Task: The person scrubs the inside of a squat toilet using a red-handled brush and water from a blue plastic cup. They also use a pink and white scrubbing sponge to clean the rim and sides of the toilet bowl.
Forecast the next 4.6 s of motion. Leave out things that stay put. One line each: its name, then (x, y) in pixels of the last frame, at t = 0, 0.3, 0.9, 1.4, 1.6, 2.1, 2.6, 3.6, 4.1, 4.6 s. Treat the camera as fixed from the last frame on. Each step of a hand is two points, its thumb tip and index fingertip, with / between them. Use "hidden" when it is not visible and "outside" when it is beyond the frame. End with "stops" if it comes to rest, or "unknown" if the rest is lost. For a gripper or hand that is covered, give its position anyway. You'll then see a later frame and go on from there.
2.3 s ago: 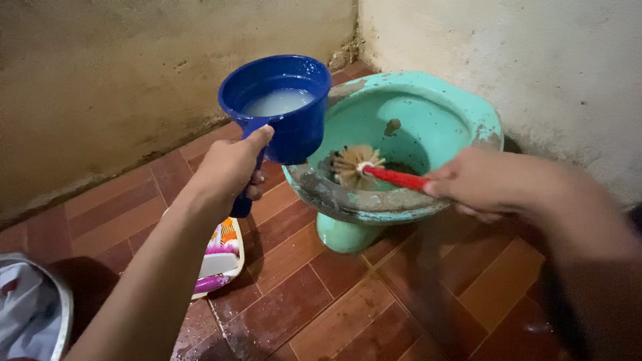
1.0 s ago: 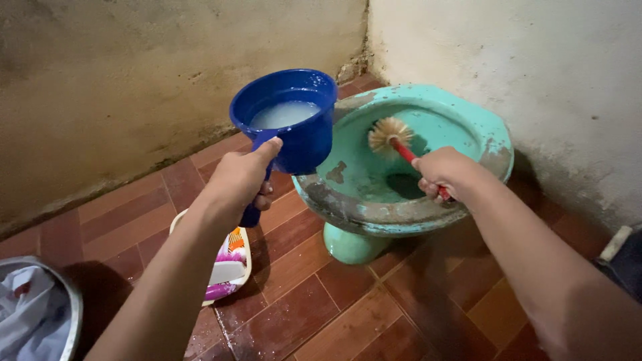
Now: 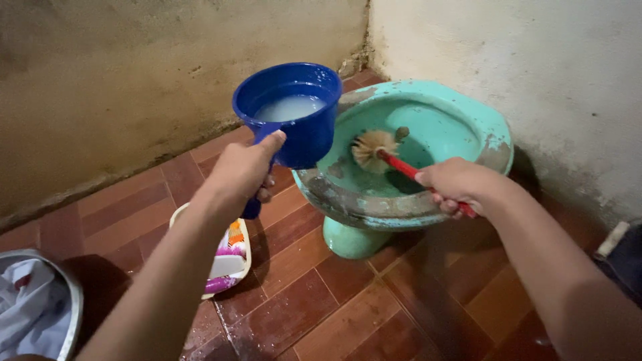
blue plastic cup with handle: (289, 118) (300, 119) (297, 110) (321, 115) (313, 114) (290, 118) stops
red-handled toilet brush: (407, 170) (439, 137) (447, 122) (399, 140) (397, 131) (463, 145) (462, 197) (430, 194) (427, 189) (417, 181)
left hand: (281, 133)/(273, 167) (290, 129)/(281, 163) (295, 130)/(273, 164) (308, 139)/(287, 173) (298, 136)/(285, 170) (273, 132)/(265, 166) (271, 133)/(264, 166) (275, 135)/(269, 167) stops
right hand: (420, 175)/(425, 188) (462, 157)/(454, 174) (484, 125)/(463, 125) (411, 140)/(402, 140) (414, 127)/(431, 157) (492, 142)/(503, 175) (476, 191)/(481, 209) (446, 200)/(433, 207) (450, 195)/(444, 200) (427, 189)/(437, 203)

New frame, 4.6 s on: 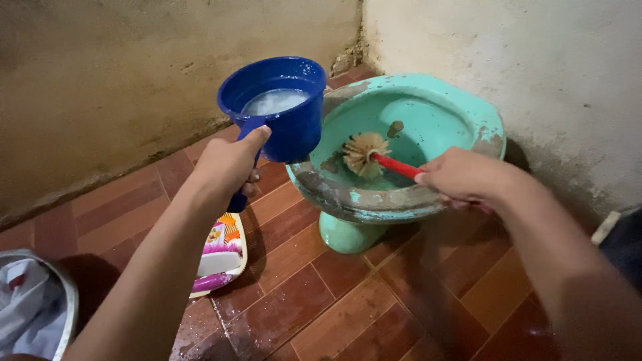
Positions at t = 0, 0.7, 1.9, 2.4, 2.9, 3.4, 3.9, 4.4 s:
red-handled toilet brush: (409, 171) (412, 139) (390, 164) (389, 163) (405, 167) (434, 189) (420, 168) (395, 169)
right hand: (420, 179)/(430, 194) (413, 146)/(415, 152) (403, 168)/(410, 177) (403, 172)/(398, 179) (413, 178)/(421, 187) (451, 202)/(445, 197) (427, 175)/(445, 179) (410, 178)/(406, 174)

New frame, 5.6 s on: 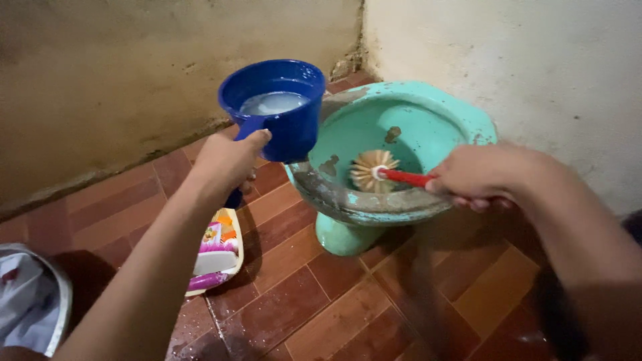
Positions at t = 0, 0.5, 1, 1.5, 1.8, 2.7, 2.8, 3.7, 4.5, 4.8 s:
blue plastic cup with handle: (274, 113) (288, 109) (306, 108) (296, 109) (291, 110) stops
red-handled toilet brush: (421, 182) (473, 85) (395, 119) (387, 117) (446, 100) (439, 155) (418, 137) (414, 175) (401, 179) (378, 169)
left hand: (267, 135)/(253, 163) (277, 134)/(267, 149) (294, 141)/(275, 163) (283, 135)/(268, 168) (278, 126)/(269, 160) (276, 124)/(267, 163) (275, 124)/(267, 165) (278, 128)/(267, 169) stops
right hand: (438, 190)/(464, 201) (507, 96)/(479, 101) (400, 115)/(394, 125) (400, 112)/(426, 141) (474, 102)/(476, 129) (445, 151)/(438, 146) (416, 132)/(415, 129) (422, 179)/(431, 186) (419, 196)/(424, 203) (394, 183)/(398, 189)

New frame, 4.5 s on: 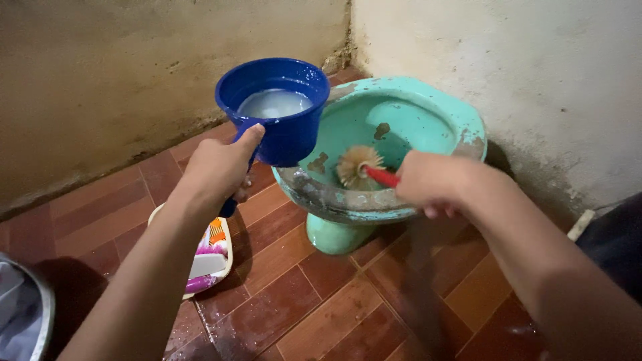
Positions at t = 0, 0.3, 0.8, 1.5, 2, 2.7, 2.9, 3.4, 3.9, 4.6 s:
red-handled toilet brush: (389, 179) (366, 170) (379, 174) (382, 160) (439, 181) (412, 177) (392, 163) (394, 173) (416, 180) (397, 175)
right hand: (407, 196)/(413, 203) (382, 184)/(386, 190) (401, 185)/(401, 192) (396, 171)/(398, 175) (446, 196)/(439, 189) (422, 190)/(412, 179) (397, 176)/(390, 165) (402, 185)/(393, 170) (422, 191)/(413, 179) (405, 186)/(398, 175)

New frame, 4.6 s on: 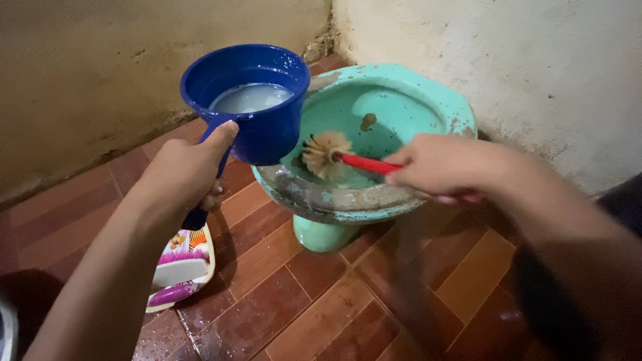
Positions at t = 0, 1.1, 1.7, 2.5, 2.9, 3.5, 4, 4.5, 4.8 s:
blue plastic cup with handle: (248, 107) (246, 108) (256, 108) (260, 103) (265, 110) (259, 109) (260, 100) stops
red-handled toilet brush: (387, 168) (375, 147) (377, 149) (467, 5) (349, 29) (446, 10) (453, 131) (466, 134) (449, 116)
left hand: (232, 125)/(221, 171) (232, 125)/(229, 166) (235, 122)/(218, 171) (241, 124)/(229, 165) (246, 130)/(228, 175) (240, 128)/(225, 171) (239, 117)/(226, 157) stops
right hand: (397, 181)/(388, 169) (381, 158)/(374, 150) (392, 162)/(391, 160) (502, 22)/(468, 23) outside/(372, 0) outside/(452, 3) (430, 130)/(422, 141) (443, 132)/(440, 144) (419, 128)/(412, 139)

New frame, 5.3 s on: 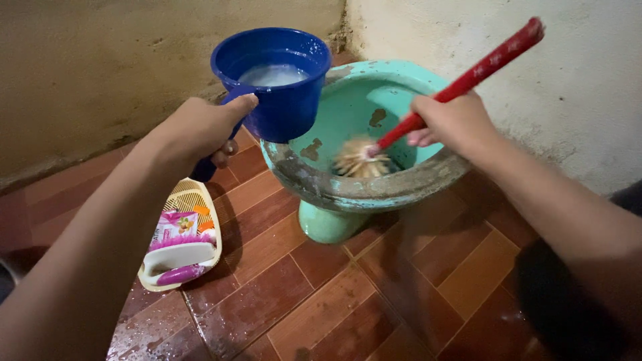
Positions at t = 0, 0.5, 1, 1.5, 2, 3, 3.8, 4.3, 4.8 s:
red-handled toilet brush: (436, 102) (442, 108) (447, 107) (464, 108) (440, 122) (453, 118) (408, 121) (471, 120) (468, 118)
right hand: (419, 106)/(412, 119) (411, 115)/(401, 124) (416, 116)/(407, 124) (437, 115)/(433, 126) (420, 124)/(421, 137) (427, 119)/(418, 130) (387, 115)/(379, 125) (446, 123)/(439, 132) (431, 123)/(422, 139)

